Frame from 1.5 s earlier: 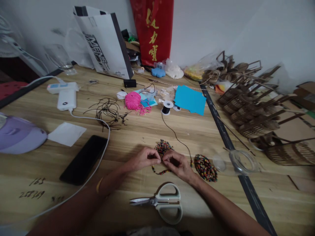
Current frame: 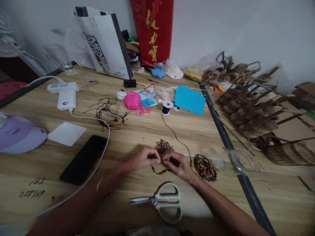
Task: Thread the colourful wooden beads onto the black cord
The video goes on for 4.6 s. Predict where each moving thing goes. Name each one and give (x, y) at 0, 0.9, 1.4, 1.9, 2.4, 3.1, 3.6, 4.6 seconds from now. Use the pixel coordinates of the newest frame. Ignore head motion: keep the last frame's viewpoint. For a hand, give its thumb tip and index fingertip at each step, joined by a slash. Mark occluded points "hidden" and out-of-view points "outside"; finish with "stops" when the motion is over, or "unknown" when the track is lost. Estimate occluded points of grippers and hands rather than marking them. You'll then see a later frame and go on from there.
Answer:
small wooden bead: hidden hidden hidden hidden hidden hidden (169, 154) (163, 159)
right hand: (164, 162)/(162, 162) (163, 163)/(162, 163) (162, 164)/(161, 164) (163, 162)/(163, 164) (163, 162)/(163, 165) (165, 161)/(165, 163) (171, 155)/(170, 157) (165, 160)/(164, 161)

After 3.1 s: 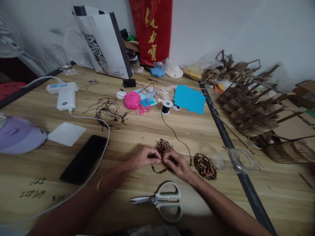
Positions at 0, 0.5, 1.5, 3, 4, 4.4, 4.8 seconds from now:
small wooden bead: hidden (169, 153) (163, 158) (162, 159) stops
right hand: (165, 160)/(165, 162) (171, 154)/(170, 156) (165, 160)/(164, 160) (164, 161)/(163, 161) (163, 161)/(163, 162) stops

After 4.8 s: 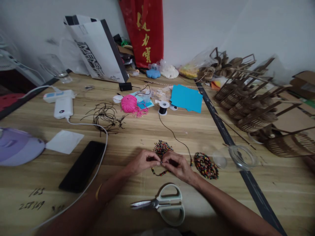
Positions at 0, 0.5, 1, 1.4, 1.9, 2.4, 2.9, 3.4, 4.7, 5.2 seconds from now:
right hand: (162, 165)/(162, 166) (164, 162)/(163, 164) (165, 162)/(164, 165) (167, 157)/(167, 158) (164, 163)/(162, 163) (166, 157)/(165, 158) (164, 160)/(163, 160) stops

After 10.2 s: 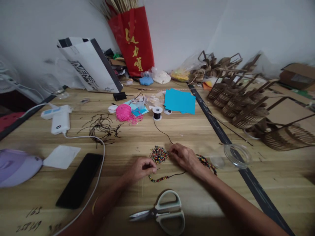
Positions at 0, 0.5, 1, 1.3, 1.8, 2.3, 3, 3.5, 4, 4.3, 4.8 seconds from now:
left hand: (157, 170)/(155, 172) (157, 171)/(155, 172) (157, 170)/(156, 172) (157, 170)/(155, 172) (157, 170)/(155, 171) (156, 164)/(153, 165) (157, 168)/(156, 169) (157, 168)/(156, 170) stops
right hand: (172, 153)/(171, 154) (172, 159)/(167, 156) (168, 161)/(164, 159) (168, 162)/(163, 160) (167, 165)/(167, 166) (167, 166)/(166, 168) (160, 168)/(159, 169) stops

